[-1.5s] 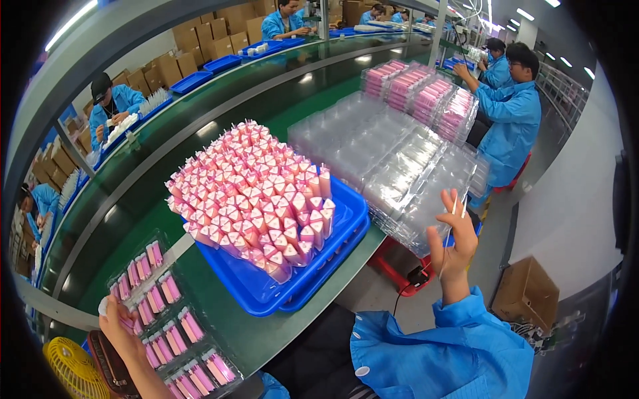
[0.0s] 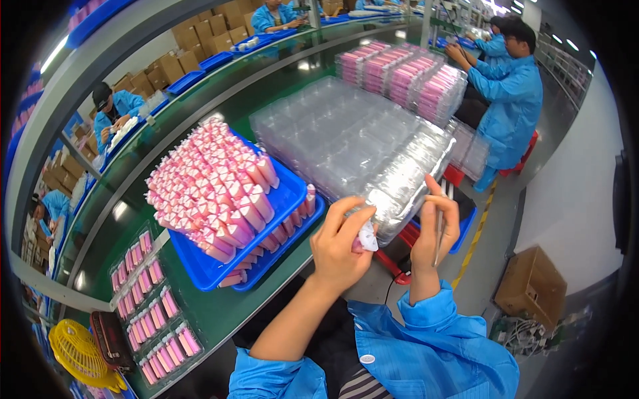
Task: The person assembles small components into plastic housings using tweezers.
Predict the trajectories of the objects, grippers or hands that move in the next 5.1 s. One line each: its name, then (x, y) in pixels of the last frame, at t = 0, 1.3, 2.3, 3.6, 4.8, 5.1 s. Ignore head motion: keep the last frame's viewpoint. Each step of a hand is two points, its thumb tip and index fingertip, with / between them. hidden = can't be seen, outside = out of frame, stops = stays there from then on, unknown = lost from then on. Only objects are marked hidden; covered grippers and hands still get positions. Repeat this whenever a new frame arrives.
metal tweezers with white tips: (438, 235) (425, 250) (406, 261) (212, 363) (310, 207) (332, 242)
clear plastic blister tray: (351, 145) (381, 141) (110, 244) (147, 314) (151, 308) (151, 308)
bundle of pink white-capped cartridges: (365, 235) (394, 212) hidden (154, 358) stops
bundle of pink white-capped cartridges: hidden hidden hidden hidden (217, 244) (197, 289)
left hand: (372, 228)/(373, 205) (404, 215)/(402, 204) unknown
right hand: (426, 203)/(425, 199) (410, 221)/(406, 220) (392, 224)/(400, 213) (206, 367)/(195, 365) (278, 195)/(287, 170) (298, 216)/(324, 190)

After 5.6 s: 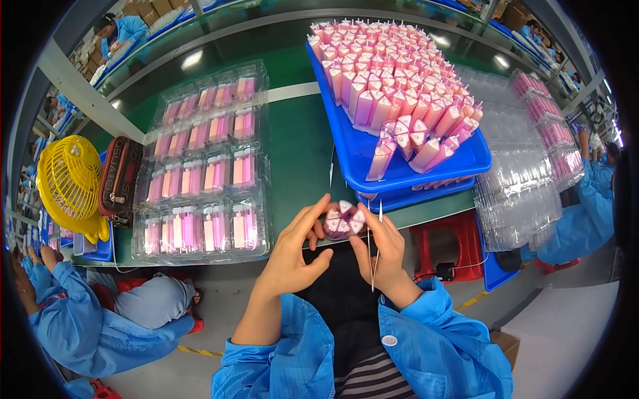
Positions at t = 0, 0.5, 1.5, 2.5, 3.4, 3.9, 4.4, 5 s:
metal tweezers with white tips: (374, 249) (382, 259) (417, 252) (388, 271) (391, 281) (387, 266) (389, 267) (392, 261)
bundle of pink white-capped cartridges: (342, 220) (338, 225) (337, 273) (343, 281) (345, 280) (346, 282) (346, 282) (342, 275)
left hand: (338, 246)/(332, 201) (352, 236)/(338, 210) (363, 268)/(351, 261) (363, 301)/(357, 282) (362, 297)/(355, 282) (360, 298)/(356, 283) (360, 294)/(354, 282) (356, 270)/(344, 266)
right hand: (353, 235)/(363, 205) (341, 257)/(364, 240) (432, 255)/(398, 217) (346, 296)/(349, 282) (346, 298)/(348, 286) (349, 287)/(350, 276) (349, 286)/(351, 277) (353, 274)/(353, 266)

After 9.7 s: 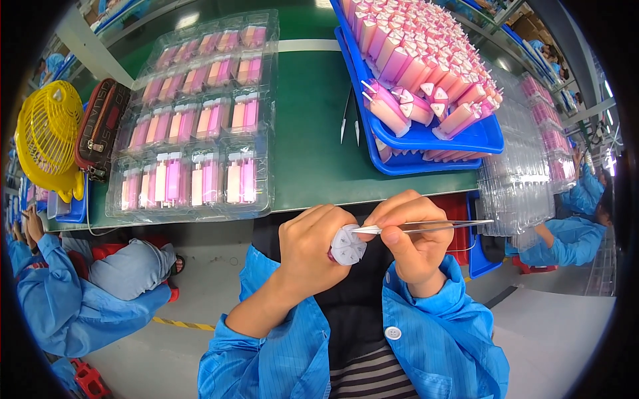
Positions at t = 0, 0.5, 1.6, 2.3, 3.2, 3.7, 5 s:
metal tweezers with white tips: (423, 226) (425, 228) (415, 226) (412, 221) (407, 234) (412, 228) (421, 221)
bundle of pink white-capped cartridges: (346, 244) (347, 244) (334, 240) (336, 240) (333, 232) stops
left hand: (360, 233)/(352, 227) (361, 233)/(352, 226) (348, 206)/(335, 211) (343, 206)/(335, 210) (342, 206)/(332, 209) (342, 205)/(334, 210) (345, 220)/(339, 214)
right hand: (376, 231)/(380, 223) (375, 231)/(379, 225) (375, 228)/(375, 218) (385, 220)/(378, 214) (358, 227)/(361, 217) (368, 226)/(370, 218) (370, 229)/(372, 221)

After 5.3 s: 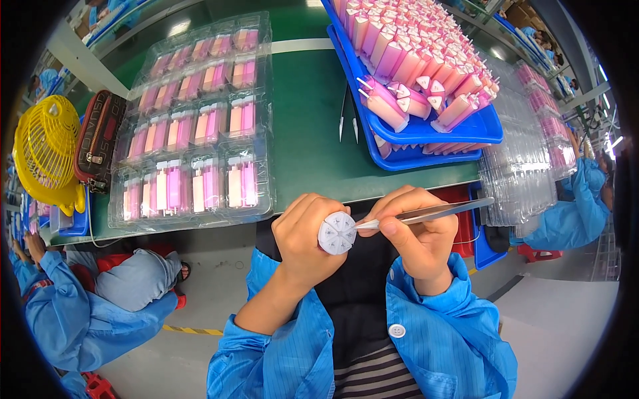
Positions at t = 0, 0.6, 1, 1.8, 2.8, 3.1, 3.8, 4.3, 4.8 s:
metal tweezers with white tips: (424, 213) (421, 217) (422, 214) (426, 211) (421, 225) (420, 224) (423, 227) (425, 221) (417, 226)
bundle of pink white-capped cartridges: (336, 232) (338, 233) (336, 230) (340, 230) (346, 236) (346, 238) (350, 240) (350, 242) (352, 247)
left hand: (348, 220)/(341, 213) (349, 219)/(340, 215) (356, 236)/(347, 223) (359, 238)/(350, 225) (371, 263)/(366, 240) (373, 267)/(372, 239) (372, 272)/(374, 242) (371, 273)/(371, 250) (370, 284)/(372, 262)
right hand: (375, 226)/(377, 217) (367, 223)/(371, 215) (379, 233)/(378, 222) (379, 232)/(379, 223) (372, 256)/(371, 239) (370, 256)/(370, 243) (374, 258)/(378, 246) (376, 256)/(375, 239) (368, 264)/(368, 248)

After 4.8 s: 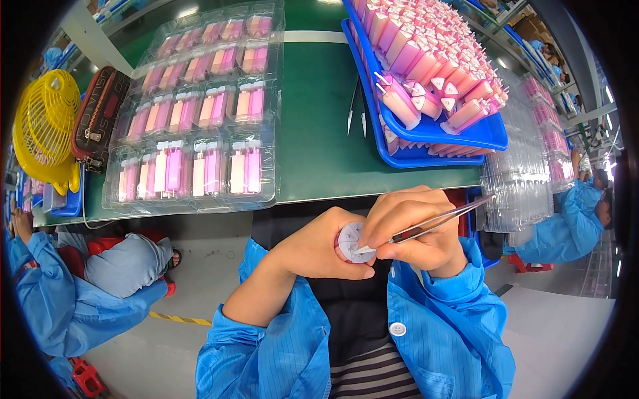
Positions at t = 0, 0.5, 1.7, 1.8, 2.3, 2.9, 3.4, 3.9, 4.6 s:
metal tweezers with white tips: (424, 224) (427, 223) (425, 222) (425, 223) (424, 226) (461, 234) (407, 281) (397, 279) (412, 234)
bundle of pink white-capped cartridges: (354, 242) (357, 245) (359, 249) (359, 249) (358, 247) (349, 232) (342, 233) (338, 236) (134, 158)
right hand: (373, 260)/(374, 244) (376, 259)/(378, 244) (379, 258)/(378, 243) (380, 258)/(379, 242) (376, 259)/(379, 244) (422, 261)/(406, 225) (375, 298)/(375, 271) (364, 282)/(373, 280) (395, 238)/(393, 206)

